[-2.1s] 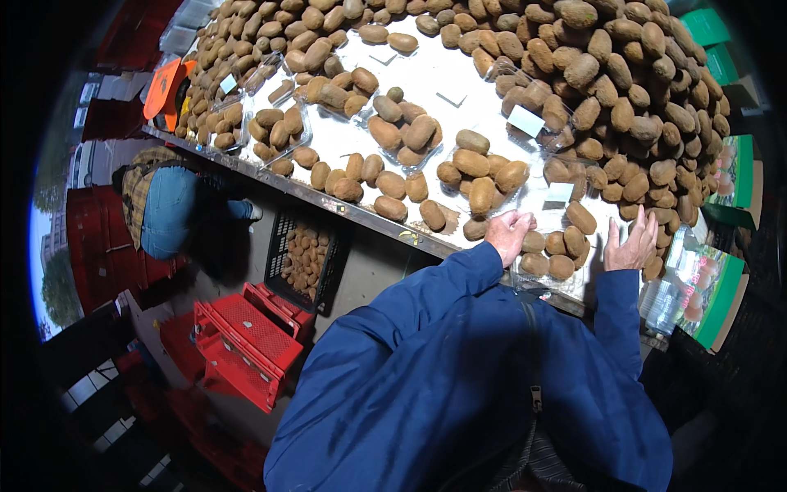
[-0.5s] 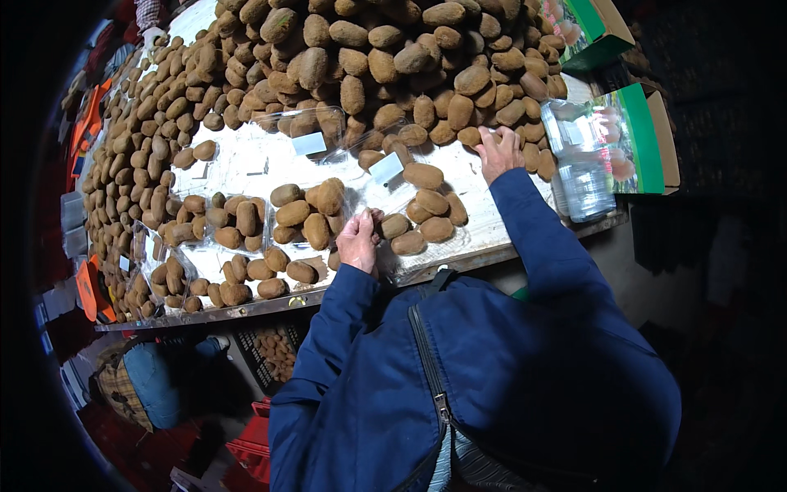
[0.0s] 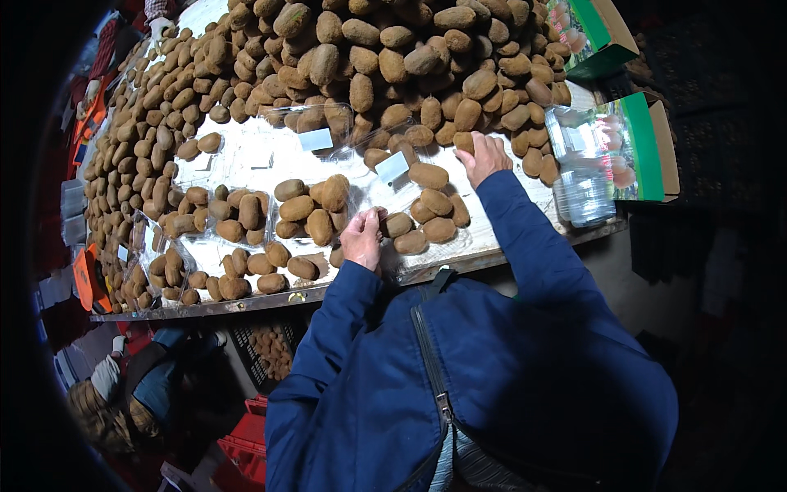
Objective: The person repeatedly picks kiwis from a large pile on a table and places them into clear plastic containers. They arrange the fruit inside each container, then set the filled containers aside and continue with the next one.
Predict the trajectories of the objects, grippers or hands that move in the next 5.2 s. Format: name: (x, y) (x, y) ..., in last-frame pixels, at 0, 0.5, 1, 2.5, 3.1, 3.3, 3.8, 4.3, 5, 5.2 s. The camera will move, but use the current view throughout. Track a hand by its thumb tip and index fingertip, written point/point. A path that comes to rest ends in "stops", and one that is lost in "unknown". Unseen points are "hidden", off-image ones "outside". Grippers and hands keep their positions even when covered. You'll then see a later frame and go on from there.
clear plastic clamshell container: (412, 199) (409, 201) (414, 202) (416, 202) (432, 200) (430, 187) (256, 227) (133, 294) (140, 271) (131, 277)
brown kiwi: (465, 143) (396, 233) (397, 240) (397, 240) (423, 241) (415, 234) (250, 265) (152, 310) (152, 288) (150, 288)
long brown kiwi: (428, 175) (428, 175) (440, 170) (448, 238) (467, 232) (464, 224) (275, 239) (147, 292) (153, 278) (140, 284)
left hand: (370, 211)/(379, 211) (367, 207)/(380, 206) (372, 206)/(382, 204) (379, 221)/(377, 213) (400, 230)/(401, 209) (387, 226)/(387, 201) (223, 262)/(217, 238) (148, 307)/(142, 295) (143, 282)/(139, 278) (128, 291)/(125, 292)
right hand: (458, 154)/(473, 132) (406, 247)/(411, 211) (447, 185)/(448, 160) (466, 244)/(468, 212) (488, 216)/(480, 203) (489, 206)/(480, 191) (295, 209)/(290, 194) (157, 269)/(155, 261) stops

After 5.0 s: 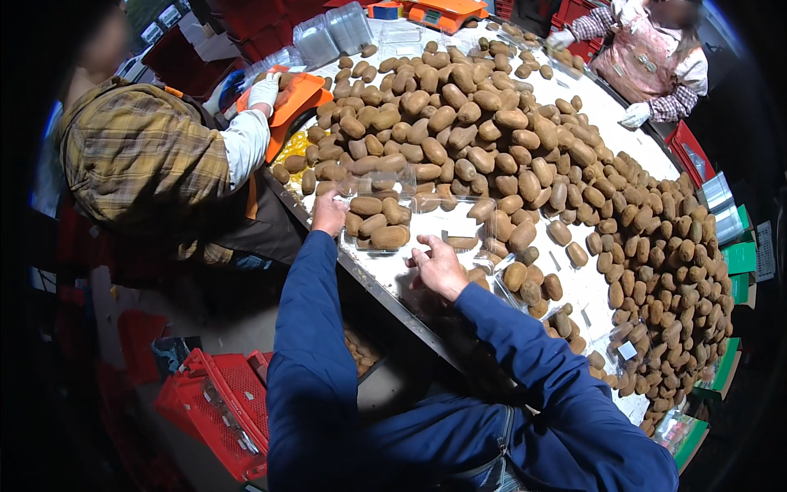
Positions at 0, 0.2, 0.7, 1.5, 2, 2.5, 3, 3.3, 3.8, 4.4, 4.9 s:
clear plastic clamshell container: hidden hidden hidden (661, 438) (657, 437) (657, 437) (661, 437) (668, 437) (657, 424) (590, 405) (587, 416)
left hand: (345, 203)/(343, 193) (327, 190)/(318, 183) (507, 338)/(511, 328) outside (617, 458)/(618, 449) (614, 458)/(613, 451) (609, 451)/(606, 444) (605, 448)/(602, 442) (636, 439)/(638, 412) (582, 385)/(579, 385) (576, 402)/(571, 401)
right hand: (414, 250)/(416, 239) (455, 276)/(448, 265) (561, 379)/(555, 372) (649, 446)/(655, 446) (648, 438)/(644, 443) (651, 439)/(647, 444) (660, 447)/(656, 453) (668, 448)/(662, 458) (629, 438)/(628, 444) (614, 416)/(624, 414) (627, 378)/(639, 367)

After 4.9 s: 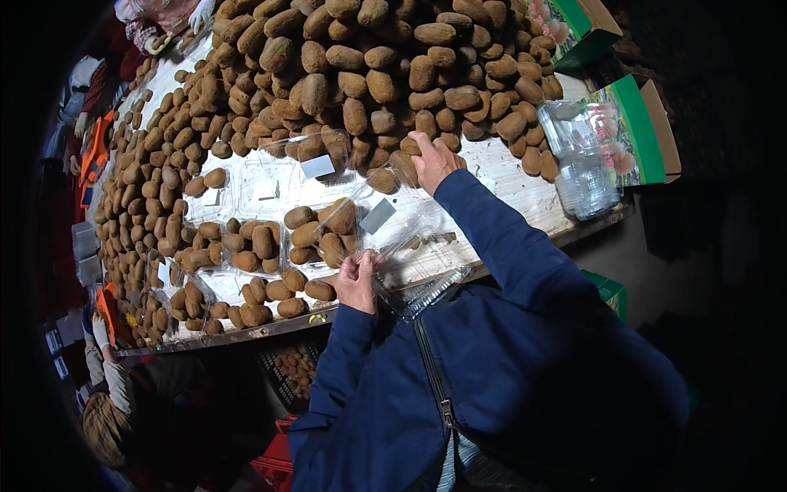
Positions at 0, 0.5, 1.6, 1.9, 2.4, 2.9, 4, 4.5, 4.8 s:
clear plastic clamshell container: (403, 248) (411, 269) (427, 254) (426, 245) (422, 236) (419, 236) (424, 218) stops
brown kiwi: (469, 220) (462, 255) (437, 228) stops
brown kiwi: (412, 145) (438, 235) (418, 245) stops
brown kiwi: (403, 169) (403, 169) (462, 153) (662, 126) hidden hidden hidden hidden hidden
brown kiwi: hidden (446, 145) (446, 145) (446, 145) (446, 145) (446, 145) (433, 221) (427, 249) (427, 249)
left hand: (364, 255)/(369, 254) (366, 263)/(371, 261) (383, 253)/(393, 252) (384, 241)/(391, 241) (374, 239)/(376, 239) (374, 241)/(380, 243) (379, 219)/(388, 220) (379, 226)/(382, 226) (380, 227)/(385, 227)
right hand: (418, 159)/(417, 134) (452, 257)/(447, 231) (461, 166)/(478, 151) (649, 133)/(668, 132) (562, 121)/(576, 97) (459, 130)/(472, 104) (444, 241)/(438, 192) (454, 164)/(459, 132) (445, 168)/(443, 138)

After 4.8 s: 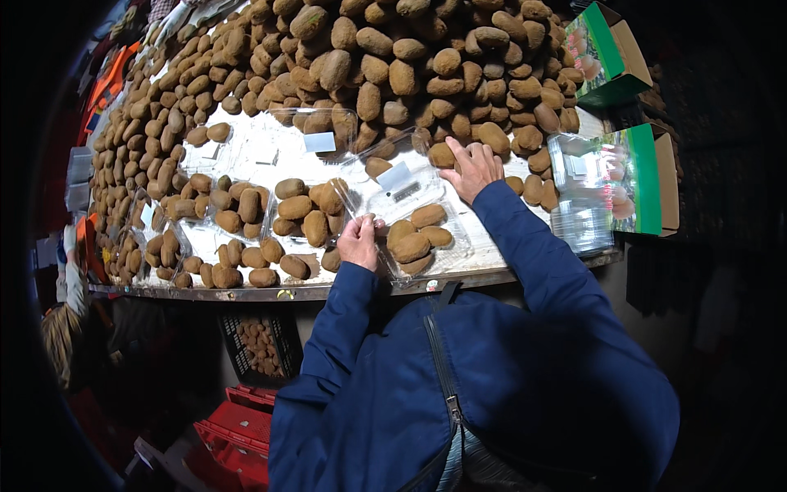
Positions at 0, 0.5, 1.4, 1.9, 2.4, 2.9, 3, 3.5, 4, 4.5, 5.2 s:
clear plastic clamshell container: (409, 216) (408, 237) (414, 219) (411, 214) (412, 215) (412, 217) (411, 214) (418, 221) (370, 220) (203, 223) (139, 259)
brown kiwi: (411, 247) (411, 247) (411, 247) (411, 247) (411, 247) (411, 247) (411, 247) (411, 255) (372, 260) (215, 258) (143, 280)
brown kiwi: (443, 155) (452, 190) (441, 216) (445, 218) (445, 218) (445, 218) (445, 218) (453, 223) (411, 217) (199, 217) (135, 255)
brown kiwi: (493, 138) (493, 138) (493, 138) (493, 138) (467, 218) (443, 244) (443, 244) (447, 253) (419, 255) (234, 242) (149, 272)
left hand: (368, 217)/(373, 218) (364, 216)/(371, 217) (385, 217)/(374, 207) (367, 236)/(364, 228) (386, 258)/(380, 258) (388, 257)/(377, 256) (388, 257)/(376, 255) (385, 257)/(376, 251) (342, 267)/(318, 227) (197, 274)/(174, 243) (137, 284)/(133, 273)
right hand: (446, 174)/(451, 143) (460, 207)/(469, 170) (446, 230)/(444, 203) (473, 191)/(481, 171) (471, 234)/(480, 211) (457, 214)/(461, 201) (451, 203)/(450, 197) (463, 206)/(452, 202) (430, 187)/(412, 169) (226, 185)/(222, 167) (135, 247)/(145, 230)

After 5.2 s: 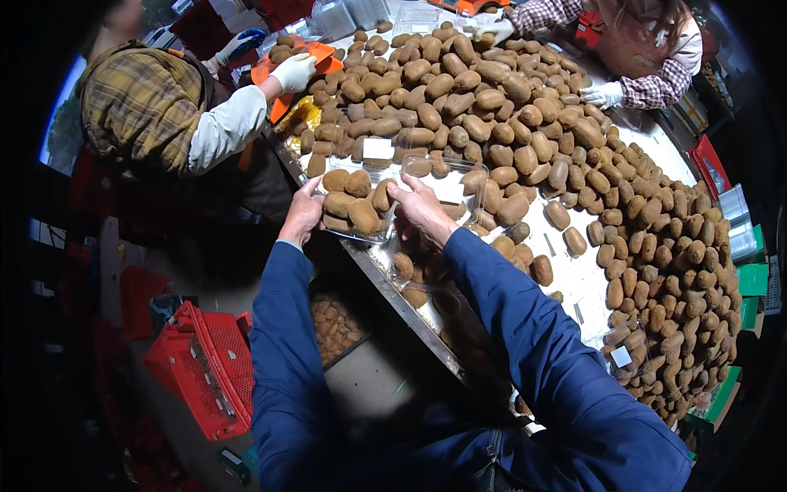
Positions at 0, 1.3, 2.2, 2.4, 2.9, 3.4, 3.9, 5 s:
clear plastic clamshell container: hidden (649, 466) (642, 460) (649, 465) (610, 432) (596, 420) (573, 415) (563, 422)
left hand: (326, 196)/(329, 176) (572, 400)/(575, 395) (579, 446)/(579, 442) (578, 447)/(579, 444) (596, 415)/(589, 406) (569, 405)/(567, 393) (553, 395)/(551, 393) (546, 397)/(543, 396)
right hand: (391, 188)/(404, 179) (637, 461)/(637, 464) (629, 471)/(628, 473) (640, 484)/(640, 486) (573, 448)/(577, 449) (552, 434)/(559, 430) (659, 372)/(689, 363) (607, 432)/(627, 425)

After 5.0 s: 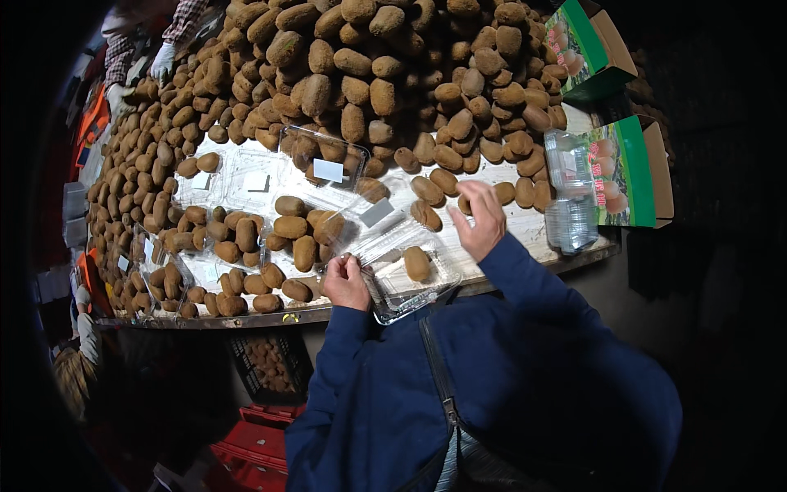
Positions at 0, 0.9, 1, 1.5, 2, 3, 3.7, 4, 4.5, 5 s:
clear plastic clamshell container: (396, 256) (382, 254) (385, 251) (385, 251) (385, 251) (375, 248) (389, 237) (389, 238) (395, 226) (397, 226)
brown kiwi: (444, 182) (433, 193) (413, 227) (387, 259) stops
brown kiwi: (425, 215) (425, 215) (425, 215) (425, 215) (425, 215) (416, 196) (416, 244) stops
brown kiwi: hidden hidden hidden hidden hidden (475, 166) (452, 171) (446, 174) (440, 240) (426, 213)
left hand: (351, 257)/(351, 257) (343, 266)/(343, 265) (346, 263)/(346, 261) (344, 264)/(344, 267) (344, 265)/(345, 265) (337, 263)/(338, 267) (345, 252)/(347, 251) (347, 247)/(350, 247) (361, 244)/(360, 241) (369, 261)/(363, 255)
right hand: (444, 218)/(456, 189) (434, 209)/(438, 177) (421, 243)/(418, 208) (450, 158)/(467, 126) (435, 181)/(441, 149) (414, 205)/(421, 177) (452, 182)/(457, 156) (443, 190)/(451, 161) (422, 257)/(424, 219) (424, 215)/(426, 195)

